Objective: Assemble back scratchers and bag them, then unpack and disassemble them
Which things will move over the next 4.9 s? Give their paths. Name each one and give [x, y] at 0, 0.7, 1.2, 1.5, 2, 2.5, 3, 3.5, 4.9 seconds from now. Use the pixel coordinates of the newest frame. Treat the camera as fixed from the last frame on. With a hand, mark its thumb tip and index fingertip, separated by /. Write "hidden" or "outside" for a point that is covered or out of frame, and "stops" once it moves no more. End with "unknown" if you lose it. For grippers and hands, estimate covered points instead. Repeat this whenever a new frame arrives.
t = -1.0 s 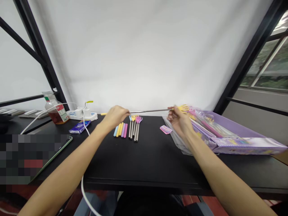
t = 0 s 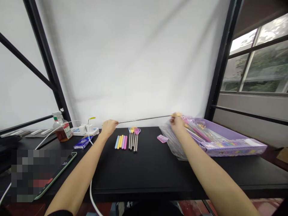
yellow telescopic back scratcher: [144, 119] [135, 125] [147, 122] [149, 121] [137, 126] [133, 133] [136, 134] [136, 134] [137, 125]
clear plastic bag: hidden hidden hidden hidden hidden hidden [178, 143] [176, 140] [149, 140]
left hand: [118, 123]/[119, 125] [133, 126]/[133, 128] [112, 126]/[112, 128] [114, 126]/[113, 128] [137, 127]/[136, 128] [135, 134]/[135, 133] [137, 136]/[136, 135] [137, 135]/[137, 135] [141, 123]/[146, 124]
right hand: [173, 112]/[174, 115] [143, 125]/[149, 123] [185, 110]/[188, 115] [189, 112]/[190, 115] [141, 123]/[145, 127] [173, 126]/[173, 121] [172, 138]/[171, 132] [172, 136]/[171, 133] [137, 137]/[138, 136]

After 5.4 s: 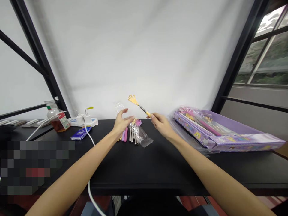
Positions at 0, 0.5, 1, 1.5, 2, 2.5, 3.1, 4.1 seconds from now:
yellow telescopic back scratcher: [144, 110] [145, 122] [152, 128] [154, 128] [152, 126] [151, 123] [140, 121] [135, 118]
clear plastic bag: [134, 127] [136, 131] [129, 123] [124, 122] [122, 121] [123, 123] [132, 117] [134, 119]
left hand: [135, 116]/[130, 109] [135, 115]/[132, 117] [134, 116]/[133, 117] [136, 120]/[132, 114] [135, 119]/[131, 114] [138, 120]/[134, 116] [148, 127]/[149, 119] [145, 129]/[147, 123]
right hand: [150, 115]/[147, 119] [151, 124]/[151, 126] [159, 130]/[158, 131] [161, 129]/[161, 130] [158, 127]/[158, 128] [157, 124]/[157, 124] [149, 120]/[151, 120] [148, 127]/[151, 125]

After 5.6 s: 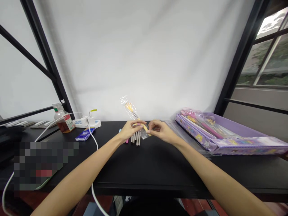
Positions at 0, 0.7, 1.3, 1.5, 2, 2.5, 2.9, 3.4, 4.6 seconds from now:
yellow telescopic back scratcher: [138, 118] [146, 139] [163, 162] [163, 161] [164, 161] [164, 161] [163, 161] [164, 161] [165, 164]
clear plastic bag: [135, 116] [146, 143] [167, 170] [167, 169] [167, 169] [167, 169] [167, 168] [167, 169] [168, 172]
small pink label card: [165, 132] [165, 132] [165, 133] [166, 133] [165, 133] [151, 127] [145, 128] [146, 129] [144, 134]
left hand: [145, 126]/[146, 124] [141, 125]/[139, 120] [150, 139]/[153, 132] [146, 135]/[150, 128] [141, 128]/[147, 131] [146, 130]/[148, 127] [147, 126]/[148, 126] [147, 126]/[149, 125] [148, 133]/[146, 130]
right hand: [147, 132]/[151, 131] [155, 153]/[163, 158] [167, 134]/[167, 131] [166, 135]/[166, 130] [165, 133]/[165, 130] [154, 127]/[152, 123] [153, 128]/[151, 127] [153, 129]/[150, 129] [149, 145]/[158, 144]

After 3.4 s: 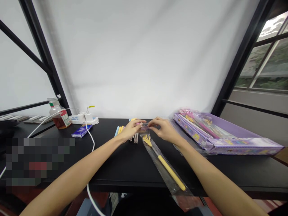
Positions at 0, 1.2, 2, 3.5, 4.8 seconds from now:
yellow telescopic back scratcher: [161, 159] [162, 162] [152, 130] hidden hidden
clear plastic bag: [164, 167] [165, 170] [154, 134] hidden hidden
small pink label card: [144, 127] [142, 132] [131, 109] hidden hidden
metal telescopic rod with purple claw: hidden hidden [138, 134] [138, 134] [149, 128]
left hand: [146, 124]/[147, 123] [146, 131]/[144, 128] [138, 114]/[129, 107] [144, 119]/[143, 122] [128, 130]/[125, 130]
right hand: [151, 127]/[148, 127] [147, 143]/[156, 143] [148, 129]/[151, 132] [161, 117]/[160, 120] [151, 134]/[149, 133]

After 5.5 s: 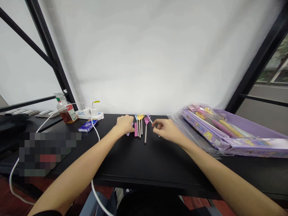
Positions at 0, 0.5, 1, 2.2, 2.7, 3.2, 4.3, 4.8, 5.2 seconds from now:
metal telescopic rod with purple claw: [153, 125] [148, 126] [168, 107] [161, 114] [163, 116] [162, 118] [174, 108] [184, 108] [177, 107]
purple handle grip: [129, 131] [129, 127] [141, 119] [140, 118] [144, 118] [145, 120] hidden hidden hidden
left hand: [132, 129]/[132, 124] [132, 123]/[135, 116] [146, 119]/[149, 118] [147, 119]/[147, 118] [150, 118]/[148, 119] [154, 119]/[152, 121] [127, 113]/[126, 114] [128, 113]/[127, 114] [124, 110]/[124, 110]
right hand: [156, 130]/[153, 129] [149, 129]/[147, 128] [163, 112]/[166, 104] [168, 106]/[167, 111] [165, 114]/[165, 115] [163, 116]/[164, 117] [207, 101]/[203, 105] [199, 98]/[198, 105] [200, 99]/[198, 105]

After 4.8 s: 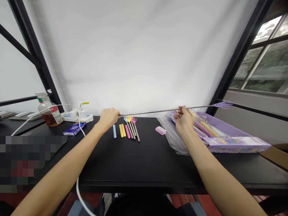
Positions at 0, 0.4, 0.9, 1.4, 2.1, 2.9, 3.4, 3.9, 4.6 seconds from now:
metal telescopic rod with purple claw: [171, 110] [164, 110] [152, 108] [142, 118] [152, 110] [144, 117] [152, 110] [152, 111] [141, 116]
left hand: [119, 116]/[118, 116] [115, 112]/[115, 112] [113, 110]/[114, 112] [139, 121]/[137, 122] [108, 111]/[108, 110] [140, 118]/[137, 121] [114, 113]/[114, 113] [106, 111]/[106, 111] [137, 118]/[136, 120]
right hand: [183, 102]/[183, 108] [185, 103]/[183, 109] [187, 102]/[189, 109] [147, 117]/[148, 122] [197, 108]/[198, 111] [148, 114]/[150, 120] [189, 105]/[188, 110] [194, 108]/[195, 111] [144, 115]/[147, 121]

